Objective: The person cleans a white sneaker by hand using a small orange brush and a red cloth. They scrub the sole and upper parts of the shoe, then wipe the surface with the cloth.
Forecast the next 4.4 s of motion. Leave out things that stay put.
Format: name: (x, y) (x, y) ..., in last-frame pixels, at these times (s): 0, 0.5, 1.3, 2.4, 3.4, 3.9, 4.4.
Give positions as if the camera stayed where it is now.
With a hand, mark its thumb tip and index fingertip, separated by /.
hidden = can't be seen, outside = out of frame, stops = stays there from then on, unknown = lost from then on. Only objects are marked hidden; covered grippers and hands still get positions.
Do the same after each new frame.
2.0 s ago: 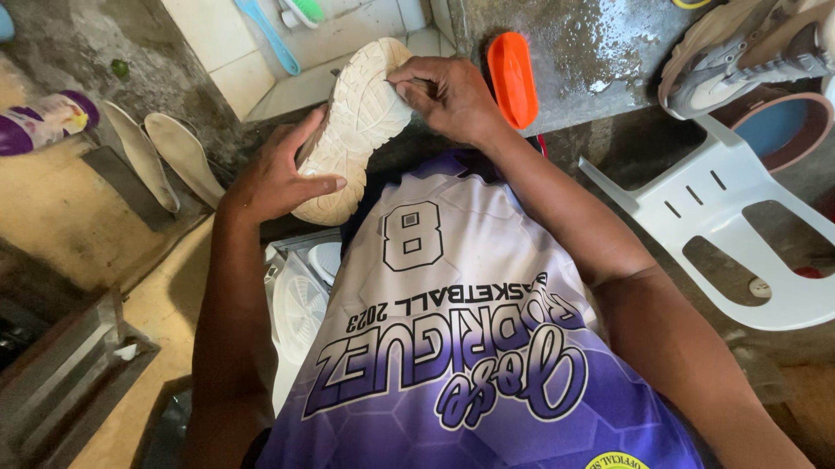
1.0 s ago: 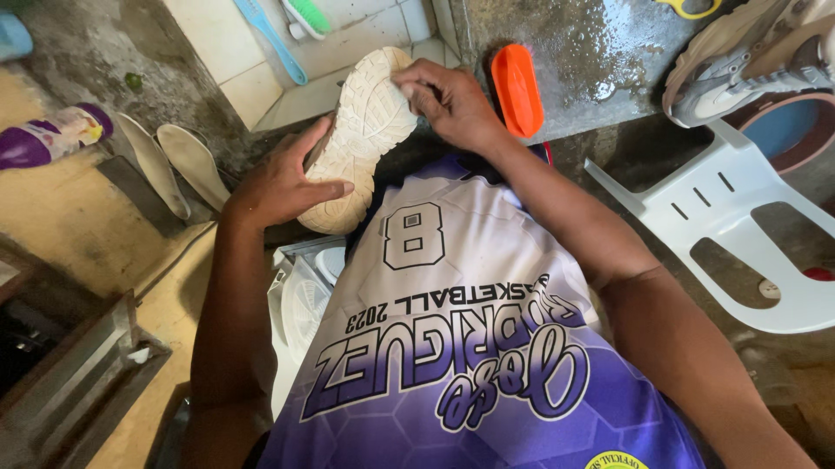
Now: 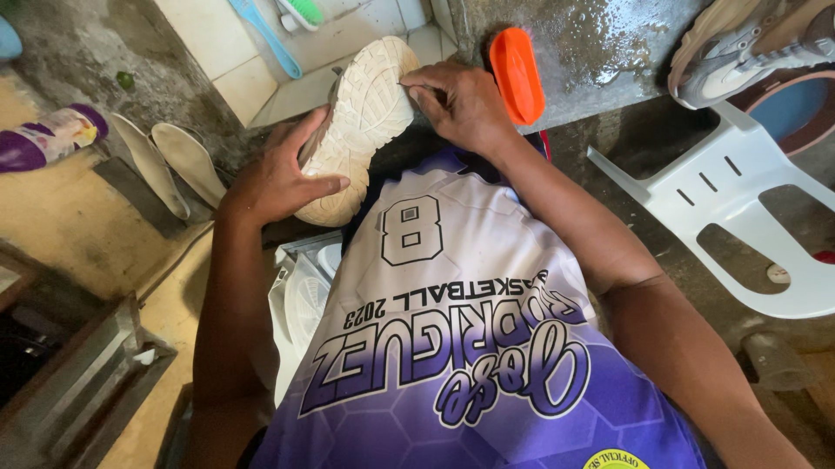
small wooden-handled awl: (428, 91) (430, 95) hidden hidden (404, 88) (389, 98) (400, 93)
right hand: (416, 97)/(406, 81) (418, 96)/(408, 83) (411, 104)/(404, 88) (421, 89)/(411, 74) (395, 97)/(382, 79) (383, 102)/(367, 86) (389, 95)/(373, 77)

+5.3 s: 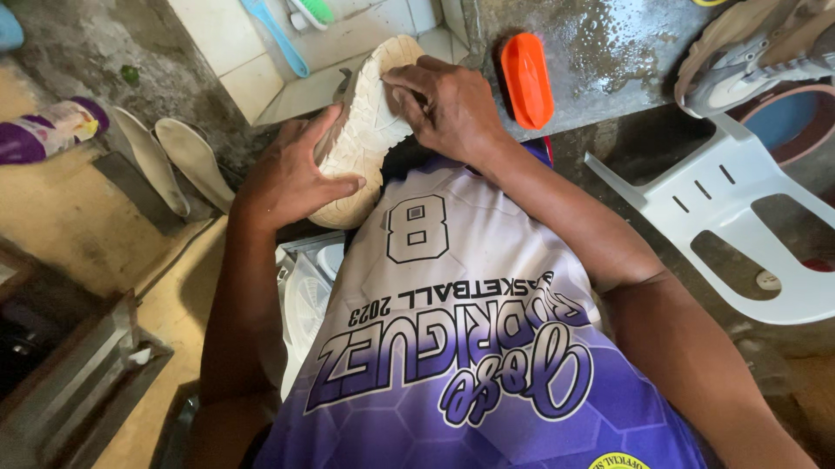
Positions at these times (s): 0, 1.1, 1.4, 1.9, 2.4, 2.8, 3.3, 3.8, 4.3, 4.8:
white and grey sneaker: (359, 134) (358, 134) (361, 137) (361, 132) (361, 133) (352, 120) (357, 125) (358, 121) (373, 113) (374, 112)
small wooden-handled awl: (412, 92) (409, 93) (408, 98) (411, 92) (401, 115) (442, 78) (471, 93) (465, 114) (411, 155) (388, 174)
left hand: (359, 191)/(331, 106) (361, 191)/(332, 106) (361, 191)/(331, 105) (363, 191)/(331, 105) (360, 183)/(332, 101) (332, 174)/(312, 100) (322, 190)/(312, 112) (327, 167)/(319, 105) (327, 120)/(334, 95) (346, 117)/(343, 89)
right hand: (403, 98)/(388, 80) (402, 98)/(388, 81) (400, 98)/(388, 81) (402, 97)/(390, 78) (400, 112)/(383, 92) (438, 82)/(428, 64) (462, 98)/(457, 82) (448, 118)/(439, 104) (404, 163)/(387, 142) (385, 182)/(361, 163)

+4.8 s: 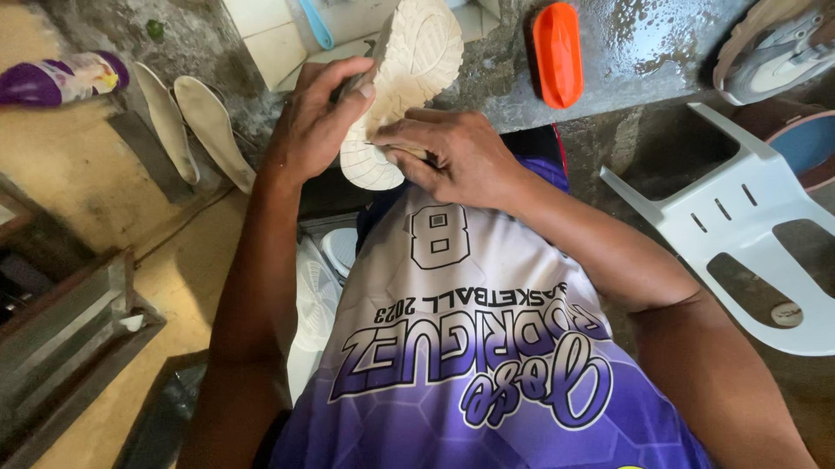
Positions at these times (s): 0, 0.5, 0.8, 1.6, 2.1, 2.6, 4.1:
white and grey sneaker: (394, 89) (389, 88) (372, 94) (372, 101) (387, 103) stops
orange scrub brush: (557, 55) (557, 55) (557, 55) (543, 44) (548, 27) stops
small wooden-handled awl: (406, 151) (423, 144) (483, 114) (626, 43) (625, 36) (453, 56) (440, 60)
left hand: (365, 91)/(363, 63) (359, 96)/(358, 65) (332, 117)/(337, 81) (346, 153)/(334, 100) (374, 122)/(341, 79) (380, 109)/(354, 56) (390, 112)/(359, 51)
right hand: (402, 160)/(379, 138) (415, 147)/(397, 130) (573, 41)/(577, 14) (530, 68)/(563, 49) (614, 55)/(630, 26) (461, 63)/(442, 36) (435, 68)/(420, 55)

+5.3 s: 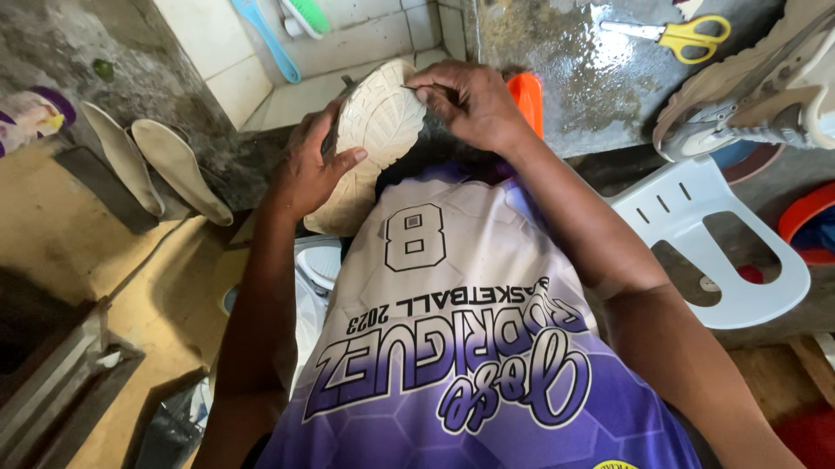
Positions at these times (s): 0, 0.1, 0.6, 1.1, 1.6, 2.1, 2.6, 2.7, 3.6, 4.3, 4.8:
orange scrub brush: (527, 104) (527, 104) (527, 104) (527, 104) (527, 104) (513, 118) (534, 101) (534, 101) (534, 101) (534, 101) hidden
small wooden-handled awl: (433, 92) (432, 91) (430, 92) (437, 101) (511, 71) (471, 74) (436, 78) (438, 77) (446, 80) (558, 49) (558, 49)
left hand: (363, 150)/(337, 94) (363, 150)/(337, 95) (364, 153)/(337, 95) (364, 151)/(337, 93) (355, 167)/(320, 107) (352, 196)/(318, 130) (355, 198)/(321, 130) (356, 198)/(321, 129) (354, 197)/(322, 128) (343, 192)/(316, 135) (343, 193)/(321, 144)
right hand: (422, 94)/(413, 80) (418, 94)/(411, 81) (416, 95)/(403, 82) (431, 103)/(418, 90) (507, 80)/(500, 59) (517, 87)/(501, 71) (434, 83)/(412, 70) (436, 82)/(413, 70) (446, 85)/(430, 70) (515, 117)/(533, 75) unknown

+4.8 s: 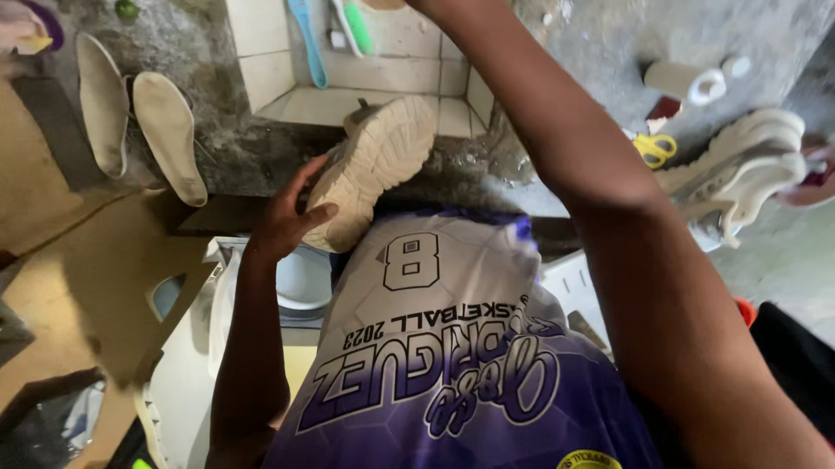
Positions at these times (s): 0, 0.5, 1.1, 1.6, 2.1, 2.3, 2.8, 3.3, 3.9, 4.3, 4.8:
white and grey sneaker: (365, 169) (355, 172) (349, 167) (357, 158) (366, 155) (360, 165) (352, 159) (356, 159) (354, 150) (338, 162) (350, 143)
orange scrub brush: hidden hidden (367, 96) (395, 28) (326, 31) (328, 119) (374, 2) outside (345, 67) (317, 127) (381, 14)
left hand: (336, 209)/(321, 159) (324, 201)/(320, 160) (321, 193)/(317, 156) (331, 196)/(321, 155) (340, 198)/(326, 153) (340, 194)/(326, 150) (323, 193)/(315, 153) (326, 180)/(325, 154) (326, 169)/(322, 142) stops

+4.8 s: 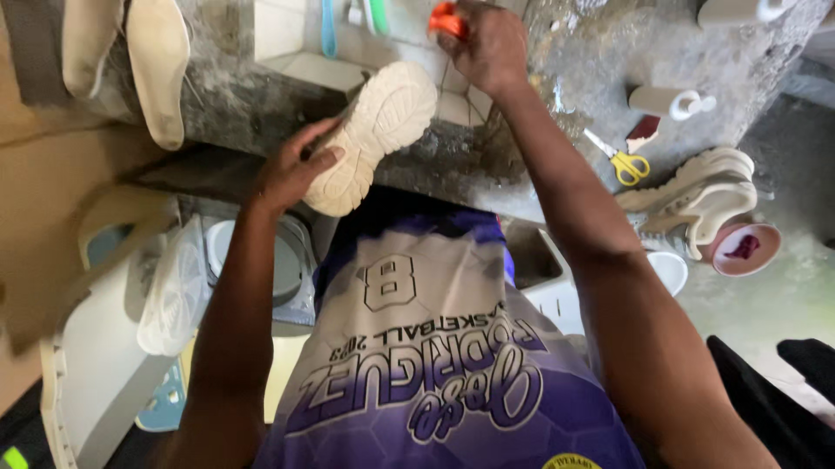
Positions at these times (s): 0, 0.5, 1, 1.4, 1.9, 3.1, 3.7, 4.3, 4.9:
white and grey sneaker: (365, 135) (357, 143) (375, 141) (372, 142) (368, 151) (346, 141) (360, 112) (370, 102) (362, 114)
orange scrub brush: (447, 22) (400, 104) (417, 69) (427, 70) hidden (358, 112) (391, 119) (422, 138) (488, 135)
left hand: (337, 151)/(333, 122) (330, 147)/(333, 121) (345, 163)/(336, 127) (346, 169)/(335, 131) (344, 196)/(324, 145) (310, 107)/(322, 98) (318, 94)/(327, 96) (341, 111)/(329, 91) (352, 179)/(320, 95)
right hand: (422, 43)/(431, 27) (406, 124)/(402, 108) (411, 75)/(417, 69) (417, 59)/(426, 58) (383, 18)/outside (365, 121)/(366, 94) (368, 155)/(369, 137) (393, 158)/(401, 140) (489, 128)/(492, 136)

